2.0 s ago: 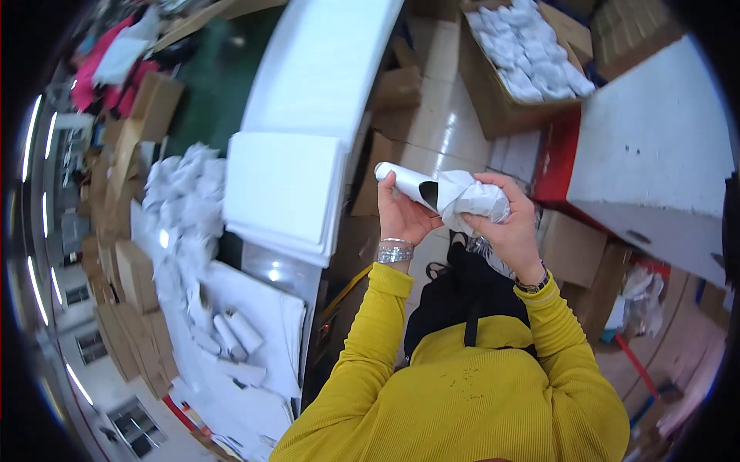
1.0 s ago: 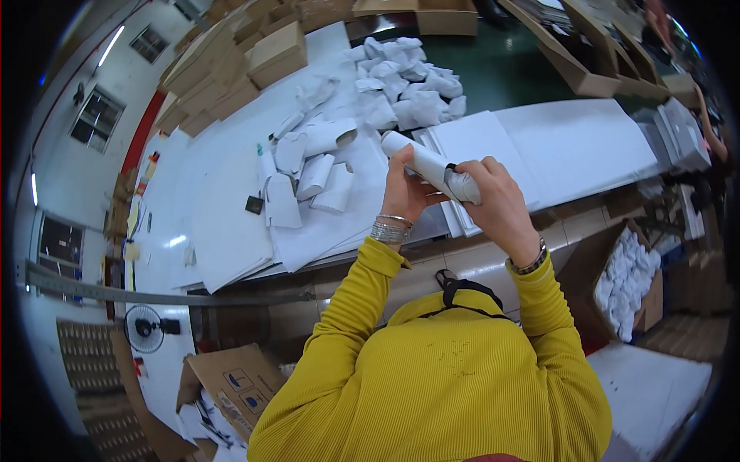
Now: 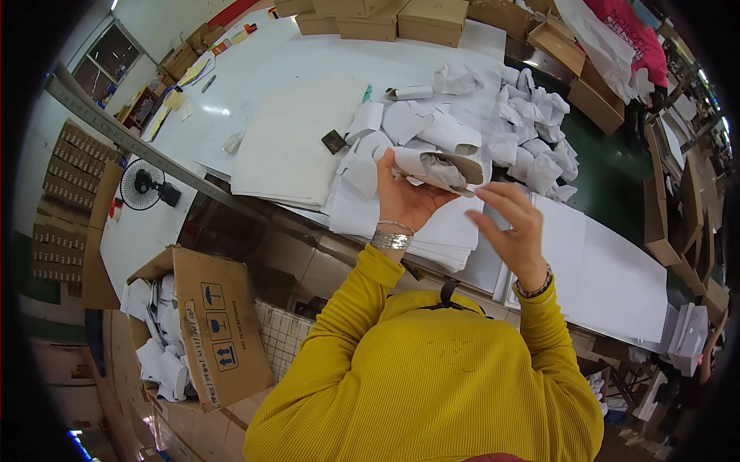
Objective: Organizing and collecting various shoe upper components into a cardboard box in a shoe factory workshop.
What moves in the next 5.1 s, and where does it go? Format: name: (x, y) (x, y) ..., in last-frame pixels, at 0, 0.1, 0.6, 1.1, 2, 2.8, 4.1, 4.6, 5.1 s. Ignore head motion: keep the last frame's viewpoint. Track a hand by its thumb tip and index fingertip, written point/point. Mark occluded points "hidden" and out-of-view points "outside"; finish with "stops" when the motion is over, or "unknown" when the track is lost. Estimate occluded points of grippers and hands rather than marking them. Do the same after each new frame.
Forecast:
white cardboard shoe insert: (430, 169) (423, 171) (396, 205) (383, 201) (382, 206) (359, 102) hidden hidden hidden
white tissue paper stuffing: hidden hidden hidden hidden hidden hidden (243, 188) (199, 237) (212, 244)
left hand: (388, 149)/(435, 152) (384, 155)/(424, 155) (398, 225)/(390, 193) (379, 217)/(367, 195) (388, 222)/(370, 197) (272, 271)/(265, 263) (247, 195)/(240, 191) (187, 246)/(195, 249) (219, 250)/(220, 236)
right hand: (472, 218)/(480, 194) (449, 213)/(456, 188) (417, 225)/(419, 211) (417, 217)/(426, 190) (420, 196)/(426, 180) (369, 100)/(380, 85) (261, 166)/(246, 137) (230, 246)/(223, 243) (221, 270)/(202, 248)

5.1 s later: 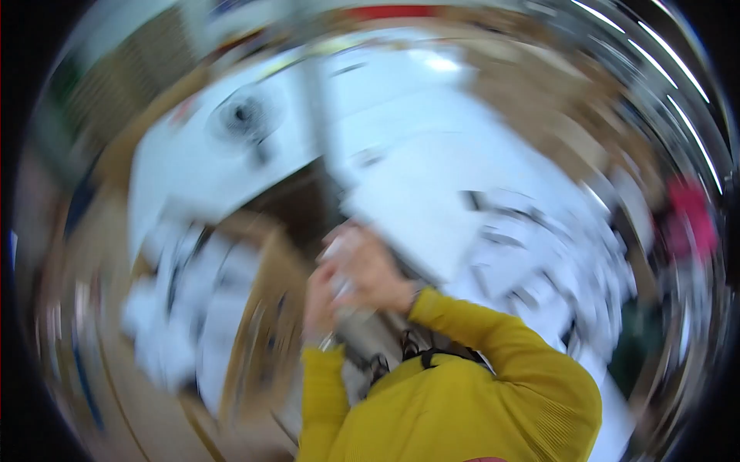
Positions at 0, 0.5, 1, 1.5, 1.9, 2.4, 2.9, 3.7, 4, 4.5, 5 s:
white tissue paper stuffing: (340, 263) (454, 253) (490, 268) (542, 326) (493, 350) (426, 314) (386, 282) (405, 270) (404, 269) (381, 225) (401, 226)
white cardboard shoe insert: hidden hidden hidden hidden hidden hidden hidden hidden (225, 271) (297, 237) (334, 223)
left hand: (346, 275)/(348, 257) (428, 248)/(446, 243) (466, 261)/(482, 271) (542, 302)/(534, 310) (476, 359)/(476, 335) (220, 325)/(192, 277) (234, 323)/(202, 286) (252, 280)/(198, 250) (250, 284)/(194, 262) (324, 268)/(256, 226) (363, 246)/(306, 215)
right hand: (337, 299)/(330, 263) (464, 256)/(476, 264) (506, 276)/(515, 267) (538, 348)/(555, 315) (499, 373)/(520, 329) (426, 323)/(428, 299) (386, 294)/(394, 264) (405, 284)/(405, 253) (406, 282)/(406, 250) (380, 245)/(393, 206) (401, 236)/(399, 204)

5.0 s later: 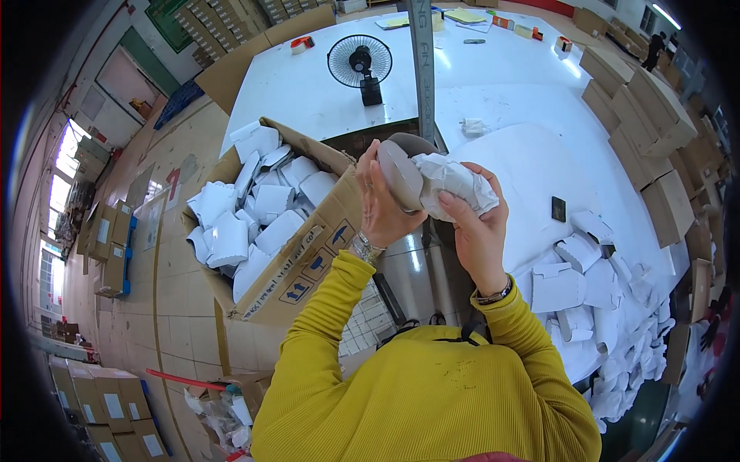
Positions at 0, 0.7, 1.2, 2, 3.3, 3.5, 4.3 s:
white tissue paper stuffing: (453, 187) (461, 174) hidden hidden hidden hidden hidden
white cardboard shoe insert: (401, 171) (433, 175) (441, 182) (462, 193) (487, 255) (488, 257) (483, 240)
left hand: (425, 202)/(374, 154) (443, 201)/(399, 151) (447, 206)/(409, 168) (451, 225)/(423, 167) (473, 274)/(476, 247) (476, 276)/(476, 249) (456, 250)/(471, 237)
right hand: (448, 195)/(458, 168) (458, 196)/(468, 171) (467, 205)/(467, 188) (469, 216)/(476, 210) (511, 257)/(518, 226) (507, 258)/(512, 235) (507, 261)/(516, 256)

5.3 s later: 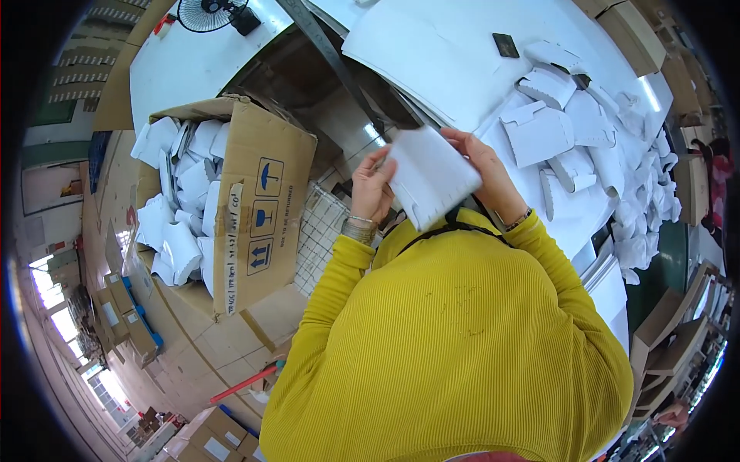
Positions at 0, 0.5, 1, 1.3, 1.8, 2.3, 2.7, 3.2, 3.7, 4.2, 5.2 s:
white cardboard shoe insert: (430, 176) (422, 145) (472, 134) (451, 118) (422, 147) (408, 149) (405, 141) (421, 151) (591, 105) (588, 128) hidden
bunch of white cardboard shoe inserts: hidden hidden hidden hidden hidden hidden hidden (538, 137) (538, 137) (538, 137) (541, 38)
left hand: (403, 167)/(401, 152) (383, 151)/(375, 147) (457, 178)/(455, 149) (435, 162)/(425, 130) (396, 182)/(407, 160) (371, 194)/(382, 168) (382, 163)/(362, 133) (397, 155)/(381, 133) (352, 112)/(333, 83) (524, 160)/(527, 105) (526, 17)/(528, 25)
right hand: (452, 160)/(442, 132) (438, 159)/(449, 113) (503, 103)/(464, 85) (497, 98)/(478, 81) (443, 173)/(429, 107) (426, 176)/(423, 125) (421, 160)/(421, 129) (429, 159)/(435, 124) (581, 115)/(611, 110) (616, 136)/(634, 137) (640, 179)/(636, 171)

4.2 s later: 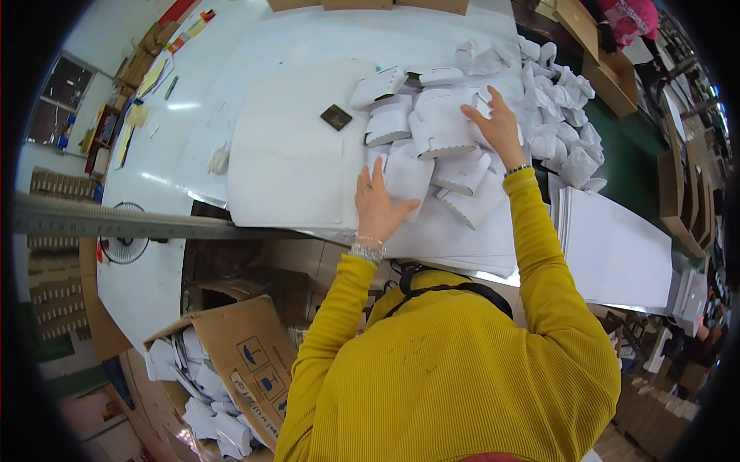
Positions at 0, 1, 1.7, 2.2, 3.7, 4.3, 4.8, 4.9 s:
bunch of white cardboard shoe inserts: (407, 179) (346, 92) (388, 83) (387, 128) (413, 133) (426, 151) (456, 146) (457, 145)
bunch of white cardboard shoe inserts: (486, 121) (503, 113) (493, 144) (498, 184) (468, 173) (486, 208) (510, 187) (509, 188)
left hand: (414, 204)/(379, 162) (322, 86)/(331, 88) (367, 83)/(365, 83) (374, 115)/(369, 102) (401, 135)/(393, 114) (400, 159)/(406, 145) (437, 145)/(425, 117) (439, 148)/(423, 116)
right hand: (468, 107)/(486, 86) (524, 112)/(517, 106) (501, 133)/(496, 121) (519, 175)/(510, 175) (494, 170)/(474, 172) (517, 194)/(492, 197) (528, 179)/(512, 178) (527, 178)/(513, 177)

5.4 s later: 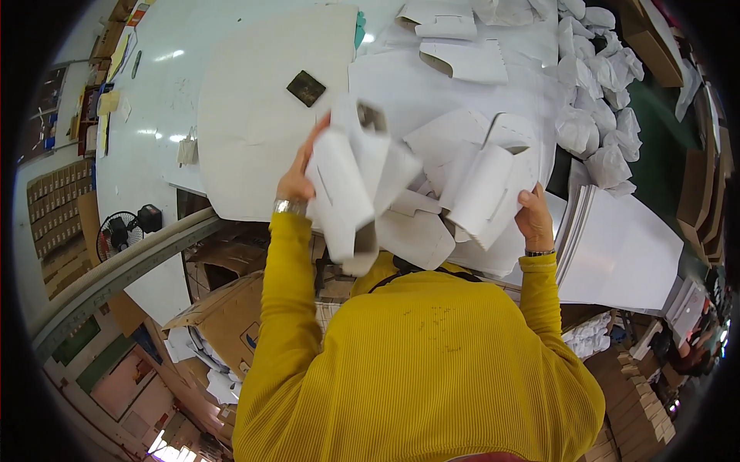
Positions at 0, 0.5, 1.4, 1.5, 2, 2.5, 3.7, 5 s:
bunch of white cardboard shoe inserts: (349, 191) (391, 236) (400, 253) (398, 259) (335, 226) (347, 231) (350, 228) (369, 252)
bunch of white cardboard shoe inserts: (488, 191) (465, 197) (500, 199) (503, 200) (413, 236) (424, 220) (429, 205) (447, 238)
pair of white cardboard shoe inserts: (453, 42) (453, 42) (453, 42) (453, 42) (453, 42) (453, 42) outside (505, 196)
left hand: (317, 197)/(335, 118) (367, 252)/(373, 184) (372, 271)/(382, 197) (367, 277)/(375, 200) (312, 236)/(309, 186) (324, 241)/(319, 196) (323, 241)/(322, 196) (339, 265)/(353, 215)
right hand: (525, 191)/(518, 163) (488, 181)/(485, 140) (537, 185)/(509, 182) (542, 184)/(516, 178) (437, 236)/(441, 177) (459, 68)/(415, 25) outside (516, 181)/(495, 160)

